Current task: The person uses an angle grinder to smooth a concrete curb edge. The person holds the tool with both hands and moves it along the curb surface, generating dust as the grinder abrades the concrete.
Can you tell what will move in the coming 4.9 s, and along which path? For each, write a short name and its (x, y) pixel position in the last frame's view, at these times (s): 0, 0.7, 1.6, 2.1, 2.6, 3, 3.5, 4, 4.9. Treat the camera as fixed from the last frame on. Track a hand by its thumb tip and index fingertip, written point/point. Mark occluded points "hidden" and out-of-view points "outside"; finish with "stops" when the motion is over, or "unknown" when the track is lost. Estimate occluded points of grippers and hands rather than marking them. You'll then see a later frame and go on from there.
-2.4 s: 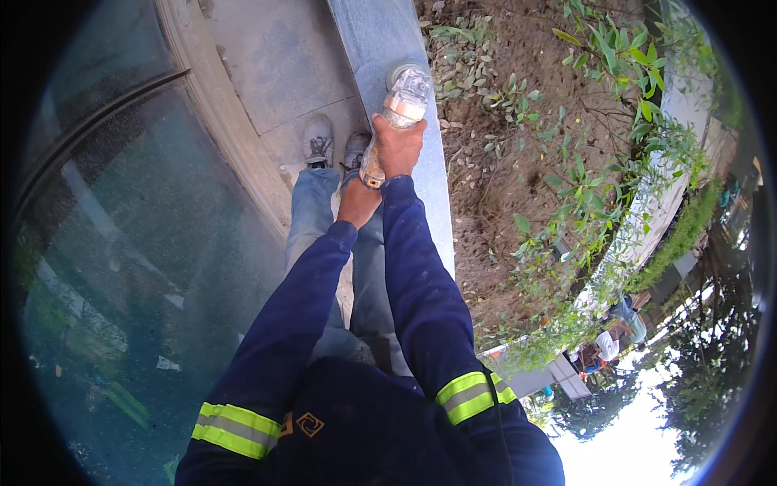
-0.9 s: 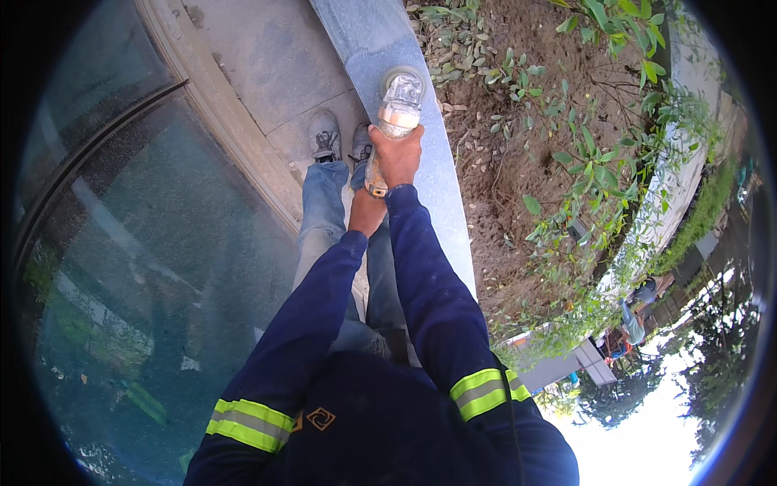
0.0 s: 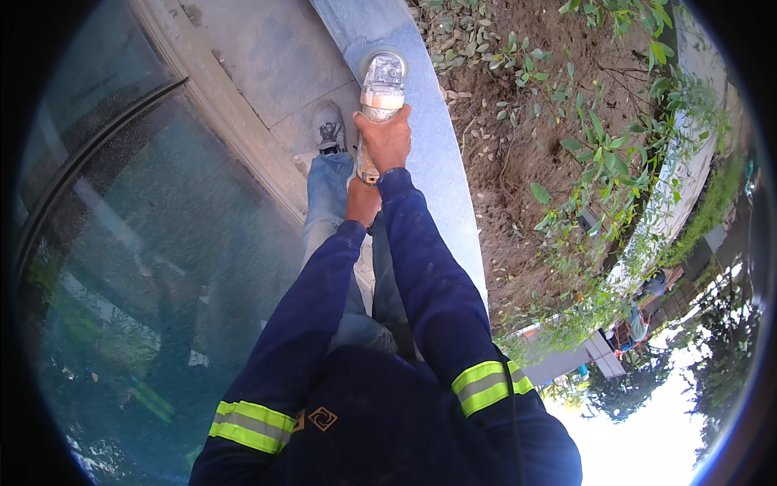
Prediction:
dusty angle grinder: (380, 111) (388, 111) (423, 113) (405, 94) (388, 108) (423, 117) (421, 100) (385, 117) (415, 138)
left hand: (387, 180)/(381, 182) (389, 180)/(383, 182) (403, 180)/(394, 177) (401, 165)/(393, 170) (394, 175)/(386, 180) (400, 186)/(391, 182) (399, 171)/(391, 169) (378, 188)/(375, 185) (392, 204)/(384, 198)

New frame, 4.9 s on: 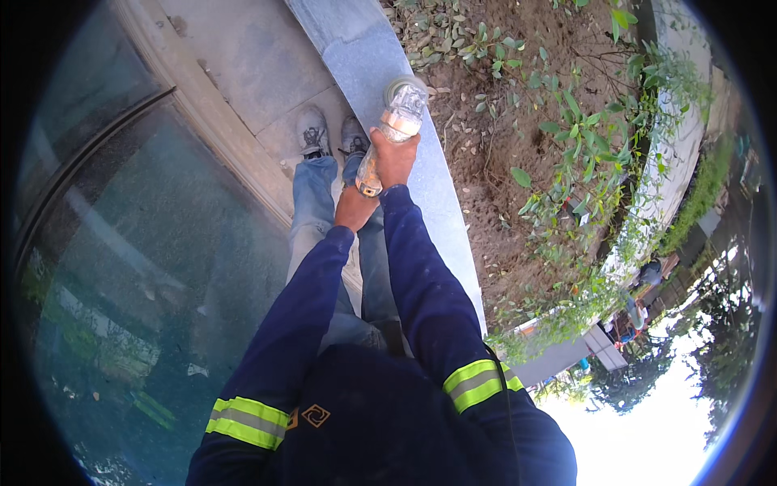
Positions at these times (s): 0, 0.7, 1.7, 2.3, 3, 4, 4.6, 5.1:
dusty angle grinder: (396, 130) (395, 142) (399, 161) (402, 138) (409, 146) (390, 153) (397, 147) (402, 113)
left hand: (377, 198)/(368, 192) (367, 200)/(360, 200) (374, 219)/(368, 212) (374, 199)/(364, 196) (384, 205)/(376, 199) (379, 211)/(373, 209) (385, 206)/(376, 202) (384, 180)/(376, 177)
right hand: (373, 129)/(402, 129) (373, 137)/(402, 138) (376, 158)/(403, 158) (381, 135)/(407, 136) (386, 142)/(413, 142) (366, 153)/(395, 147) (374, 147)/(402, 142) (376, 111)/(406, 107)

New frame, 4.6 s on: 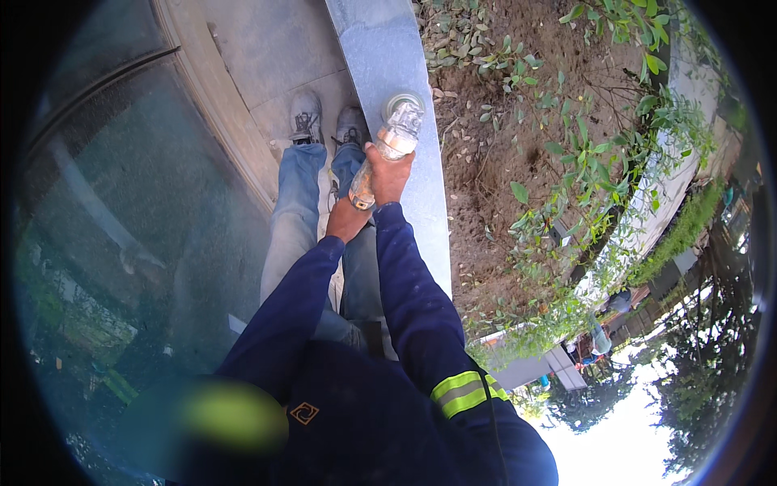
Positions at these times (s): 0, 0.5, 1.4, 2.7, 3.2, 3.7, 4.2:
dusty angle grinder: (392, 147) (404, 113) (410, 100) (392, 92) (373, 58) (396, 83) (407, 59)
left hand: (370, 205)/(361, 200) (374, 179)/(365, 174) (385, 169)/(377, 166) (380, 164)/(373, 162) (377, 133)/(371, 137) (379, 159)/(369, 160) (390, 136)/(380, 138)
right hand: (370, 144)/(399, 142) (379, 107)/(408, 108) (385, 94)/(416, 93) (363, 89)/(395, 83) (345, 60)/(384, 57) (367, 79)/(400, 76) (380, 55)/(415, 58)

